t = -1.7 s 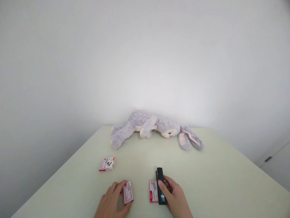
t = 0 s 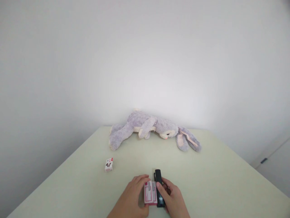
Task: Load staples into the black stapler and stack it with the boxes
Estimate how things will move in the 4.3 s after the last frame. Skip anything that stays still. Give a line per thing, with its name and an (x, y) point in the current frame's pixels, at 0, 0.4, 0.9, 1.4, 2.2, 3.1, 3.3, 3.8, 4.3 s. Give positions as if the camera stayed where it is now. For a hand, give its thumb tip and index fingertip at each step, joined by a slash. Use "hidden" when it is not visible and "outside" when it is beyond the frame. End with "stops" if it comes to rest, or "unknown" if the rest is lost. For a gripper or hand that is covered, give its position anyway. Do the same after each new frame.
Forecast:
black stapler: (159, 188) (159, 188) (159, 188) (159, 188) (200, 172) stops
red-bordered white staple box: (149, 192) (152, 191) (152, 191) (152, 192) (196, 176) stops
small white staple remover box: (109, 165) (109, 165) (134, 167) (151, 174) (189, 163) stops
left hand: (143, 205)/(152, 182) (140, 184)/(140, 170) (133, 165)/(132, 165) (148, 177)/(151, 177) (195, 170)/(192, 171) (145, 194)/(145, 177) stops
right hand: (159, 182)/(156, 179) (163, 188)/(164, 177) (156, 205)/(161, 180) (156, 207)/(160, 181) (200, 186)/(197, 168) (155, 193)/(155, 175) stops

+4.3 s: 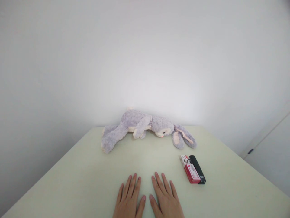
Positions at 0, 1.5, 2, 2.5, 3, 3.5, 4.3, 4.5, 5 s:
black stapler: (198, 169) (198, 169) (198, 169) (198, 169) (198, 169) (198, 169) (157, 181) (142, 189) (155, 190)
red-bordered white staple box: (193, 172) (193, 172) (193, 172) (193, 172) (193, 172) (193, 172) (151, 184) (133, 193) (122, 187)
small white staple remover box: (185, 160) (185, 160) (185, 160) (185, 160) (185, 160) (185, 160) (151, 168) (134, 175) (134, 174)
left hand: (142, 197)/(141, 179) (141, 198)/(141, 179) (142, 198)/(141, 179) (142, 198)/(141, 179) (142, 198)/(141, 179) (154, 192)/(153, 179) (151, 173)/(152, 172) (133, 181)/(137, 180) (125, 185)/(123, 175)
right hand: (152, 196)/(152, 177) (152, 196)/(152, 177) (153, 197)/(152, 177) (153, 196)/(152, 177) (153, 196)/(152, 177) (166, 188)/(161, 176) (160, 178)/(160, 168) (142, 186)/(144, 173) (155, 186)/(156, 175)

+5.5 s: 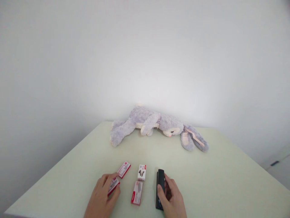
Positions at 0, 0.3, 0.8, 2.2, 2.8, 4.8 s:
black stapler: (160, 189) (163, 190) (170, 188) (167, 184) stops
staple box with red end and grey picture: (137, 193) (137, 193) (142, 189) (155, 204) (153, 207) hidden
left hand: (119, 183)/(121, 172) (122, 183)/(125, 173) (144, 195)/(144, 183) (150, 215)/(152, 199) (149, 215)/(149, 198) unknown
right hand: (160, 184)/(162, 174) (160, 188)/(164, 173) (172, 192)/(169, 179) (161, 198)/(161, 207) (153, 186)/(150, 189) (181, 183)/(179, 178)

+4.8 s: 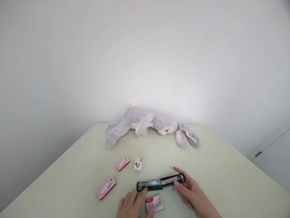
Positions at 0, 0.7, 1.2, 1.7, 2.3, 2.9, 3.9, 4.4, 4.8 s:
black stapler: (161, 182) (151, 181) (157, 176) (160, 175) (145, 177) (110, 173) stops
staple box with red end and grey picture: hidden hidden (111, 194) (125, 183) (138, 187) (101, 183) (100, 181) stops
red-bordered white staple box: (107, 188) (107, 188) (108, 184) (120, 180) hidden hidden (92, 181) stops
red-bordered white staple box: (123, 163) (123, 163) (123, 163) (127, 167) (132, 166) (99, 163) stops
small white staple remover box: (138, 165) (138, 165) (138, 165) (138, 165) (138, 168) (105, 164) stops
right hand: (176, 181)/(174, 176) (150, 187)/(150, 182) (157, 180)/(158, 178) (157, 169)/(158, 169) (145, 172)/(144, 171) (109, 175)/(111, 166) (162, 188)/(163, 171) unknown

